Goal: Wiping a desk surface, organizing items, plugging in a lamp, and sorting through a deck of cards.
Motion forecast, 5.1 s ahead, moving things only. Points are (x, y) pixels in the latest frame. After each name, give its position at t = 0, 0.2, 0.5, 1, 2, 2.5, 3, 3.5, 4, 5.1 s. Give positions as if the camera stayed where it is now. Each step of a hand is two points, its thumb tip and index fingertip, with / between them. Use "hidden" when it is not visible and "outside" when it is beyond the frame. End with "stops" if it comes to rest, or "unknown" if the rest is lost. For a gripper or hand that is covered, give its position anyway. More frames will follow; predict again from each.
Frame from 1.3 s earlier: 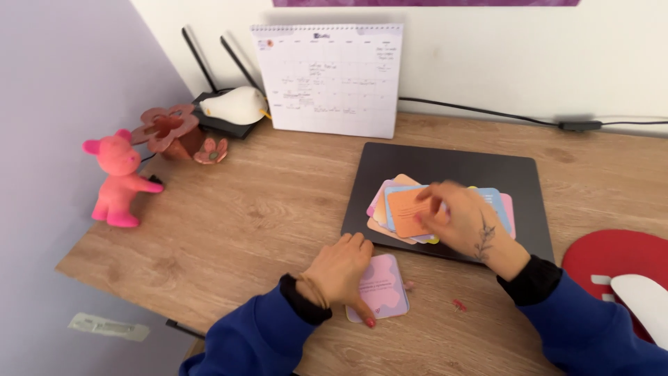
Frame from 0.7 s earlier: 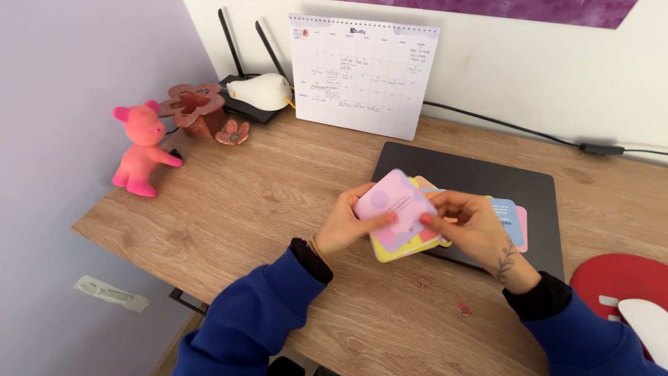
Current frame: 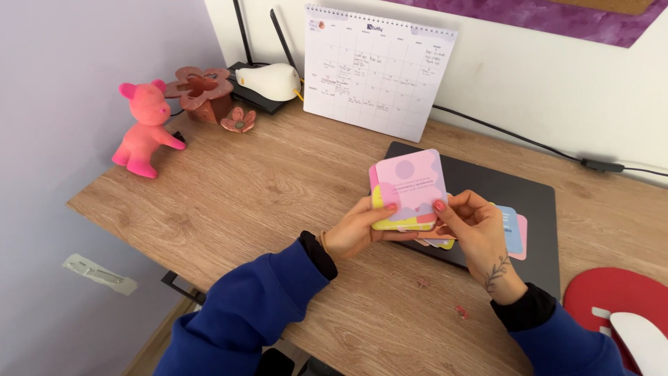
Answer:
stack of pastel cards: (402, 201) (395, 197) (395, 195) (399, 197) (413, 218) (407, 211) (403, 206) (406, 209) (399, 201) (402, 208)
pink card with lilac pattern: (411, 185) (414, 183) (418, 185) (427, 190) (586, 222) stops
yellow card with pink corners: (384, 212) (379, 203) (379, 200) (384, 199) (445, 216) (435, 210) (435, 206) (436, 209) (433, 205) (545, 209)
purple card: hidden hidden hidden hidden hidden hidden hidden hidden (411, 174) (412, 226)
left hand: (398, 206)/(414, 198) (384, 196)/(410, 191) (381, 194)/(406, 184) (387, 198)/(402, 188) (407, 222)/(418, 210) (405, 223)/(416, 207) (397, 211)/(416, 201) (407, 229)/(423, 206) (404, 224)/(414, 201) (384, 195)/(400, 202)
right hand: (435, 202)/(439, 210) (436, 202)/(441, 211) (433, 203)/(439, 212) (432, 213)/(441, 193) (446, 217)/(449, 185) (439, 219)/(444, 179) (439, 216)/(445, 174) (439, 220)/(447, 179) (438, 206)/(444, 180) (425, 232)/(435, 186)

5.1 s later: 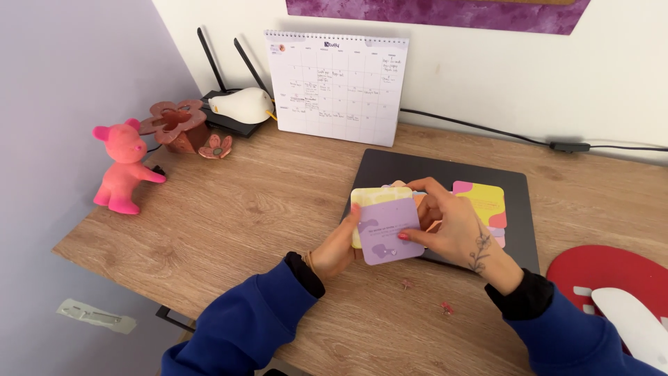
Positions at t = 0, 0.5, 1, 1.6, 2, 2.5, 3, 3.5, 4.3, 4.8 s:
stack of pastel cards: (380, 214) (371, 208) (370, 208) (371, 209) (371, 209) (370, 208) (368, 208) (377, 211) (380, 218) (378, 214)
purple card: (390, 231) (395, 217) (395, 212) (396, 212) (396, 212) (396, 212) (402, 203) (424, 216) stops
left hand: (360, 204)/(379, 208) (359, 200)/(381, 203) (360, 202)/(378, 203) (368, 207)/(372, 204) (369, 209)/(375, 207) (371, 210)/(383, 205) (370, 211)/(378, 206) (384, 227)/(388, 213) (360, 198)/(386, 204) (378, 210)/(387, 204)
right hand: (403, 235)/(407, 189) (418, 221)/(415, 179) (420, 219)/(419, 177) (421, 219)/(419, 177) (421, 218)/(419, 177) (419, 219)/(418, 178) (429, 206)/(430, 169) (431, 200)/(435, 182) (394, 235)/(394, 185) (399, 227)/(400, 179)

